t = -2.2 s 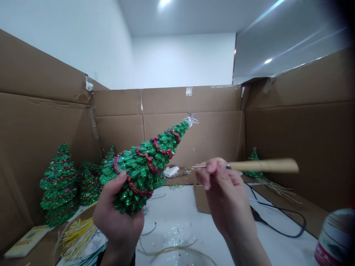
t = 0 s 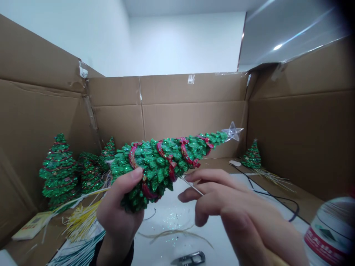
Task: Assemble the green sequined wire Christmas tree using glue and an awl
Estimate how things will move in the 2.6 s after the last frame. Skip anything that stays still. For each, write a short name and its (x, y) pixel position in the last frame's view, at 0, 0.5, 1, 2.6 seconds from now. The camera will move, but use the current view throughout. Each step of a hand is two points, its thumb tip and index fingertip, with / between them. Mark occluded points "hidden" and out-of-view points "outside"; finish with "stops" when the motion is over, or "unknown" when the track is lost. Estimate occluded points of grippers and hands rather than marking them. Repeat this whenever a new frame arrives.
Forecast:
green sequined Christmas tree with star: (161, 164) (152, 161) (150, 159) (172, 163)
awl with wooden handle: (244, 233) (187, 194) (207, 247) (285, 204)
left hand: (128, 164)/(133, 177) (148, 189)/(135, 181) (126, 170)/(134, 170) (142, 158)/(149, 168)
right hand: (231, 211)/(200, 235) (193, 218)/(178, 234) (176, 233)/(167, 236) (241, 160)/(226, 206)

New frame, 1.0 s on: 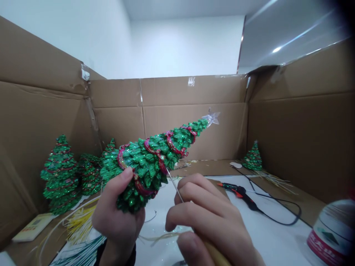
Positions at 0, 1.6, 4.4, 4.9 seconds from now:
green sequined Christmas tree with star: (151, 160) (173, 164) (155, 157) (155, 157)
awl with wooden handle: (208, 248) (284, 205) hidden (284, 144)
left hand: (127, 172)/(135, 171) (143, 160)/(150, 169) (124, 157)/(126, 155) (129, 156)/(130, 153)
right hand: (177, 233)/(168, 237) (241, 162)/(227, 208) unknown

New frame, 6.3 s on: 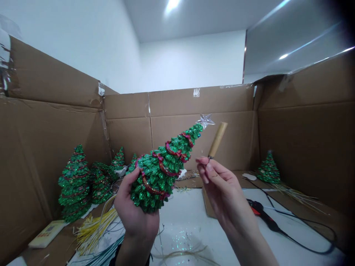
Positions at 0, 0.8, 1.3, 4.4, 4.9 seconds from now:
green sequined Christmas tree with star: (164, 168) (164, 167) (162, 167) hidden (166, 178)
awl with wooden handle: (215, 146) (250, 150) (243, 155) (219, 243) (214, 244)
right hand: (206, 163)/(200, 161) (222, 158)/(216, 161) (225, 161)/(217, 174) (203, 185)/(194, 193) (205, 186)/(192, 193)

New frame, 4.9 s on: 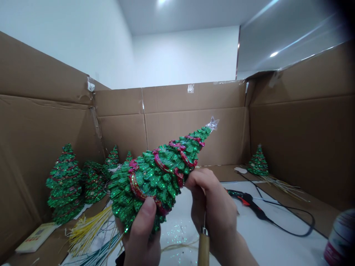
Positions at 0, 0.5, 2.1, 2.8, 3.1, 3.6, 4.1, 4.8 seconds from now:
green sequined Christmas tree with star: (158, 176) hidden hidden (162, 177) (163, 177) (166, 172) (169, 172) (162, 172)
awl with wooden handle: (204, 240) (214, 244) (211, 242) (204, 242) (205, 239) (217, 243) (225, 247) (203, 238)
right hand: (197, 182)/(183, 190) (194, 182)/(187, 191) (189, 182)/(182, 187) (203, 182)/(190, 193) (203, 180)/(192, 190) (197, 179)/(190, 176) (198, 184)/(189, 187) (183, 184)/(174, 179)

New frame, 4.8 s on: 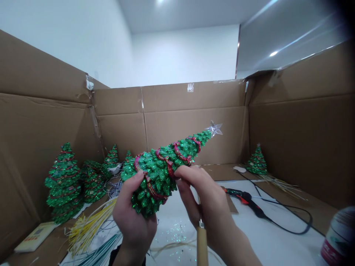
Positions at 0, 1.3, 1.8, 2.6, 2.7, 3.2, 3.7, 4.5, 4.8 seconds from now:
green sequined Christmas tree with star: (161, 171) (162, 172) (166, 169) (174, 216) (172, 215) (178, 217) (183, 222) (185, 222) (178, 219)
awl with wooden handle: (202, 236) (217, 240) (310, 214) (199, 194) (197, 198) (201, 198) (206, 197) (211, 196) (232, 191)
left hand: (134, 172)/(141, 178) (132, 171)/(138, 175) (141, 162)/(145, 162) (171, 196)/(169, 201) (169, 192)/(169, 198) (166, 199)/(166, 199) (176, 206)/(176, 208) (176, 211)/(176, 223) (169, 208)/(168, 219)
right hand: (182, 183)/(173, 178) (186, 184)/(176, 179) (235, 160)/(233, 162) (192, 198)/(189, 204) (190, 202)/(187, 207) (193, 200)/(191, 202) (197, 198)/(193, 201) (200, 198)/(199, 210) (227, 186)/(227, 199)

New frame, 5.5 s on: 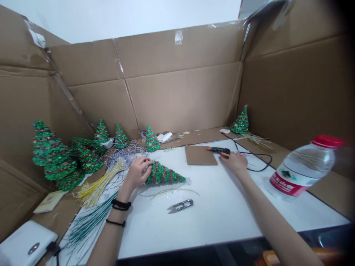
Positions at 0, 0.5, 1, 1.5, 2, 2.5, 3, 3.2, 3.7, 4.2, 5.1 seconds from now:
green sequined Christmas tree with star: (163, 174) (166, 171) (159, 167) (167, 173) (168, 171) stops
awl with wooden handle: (225, 154) (226, 145) (223, 145) (199, 157) (200, 162) stops
black and orange hot glue gun: (223, 151) (216, 144) (214, 143) (186, 157) (188, 160) stops
small cardboard square: (200, 155) (193, 152) (198, 153) stops
left hand: (149, 165)/(153, 160) (157, 166)/(155, 156) (180, 168)/(185, 157) (156, 167)/(161, 162) (161, 169)/(163, 163) stops
right hand: (221, 157)/(230, 157) (215, 149)/(223, 146) (216, 150)/(218, 150) (192, 166)/(194, 161) (189, 166)/(189, 164) stops

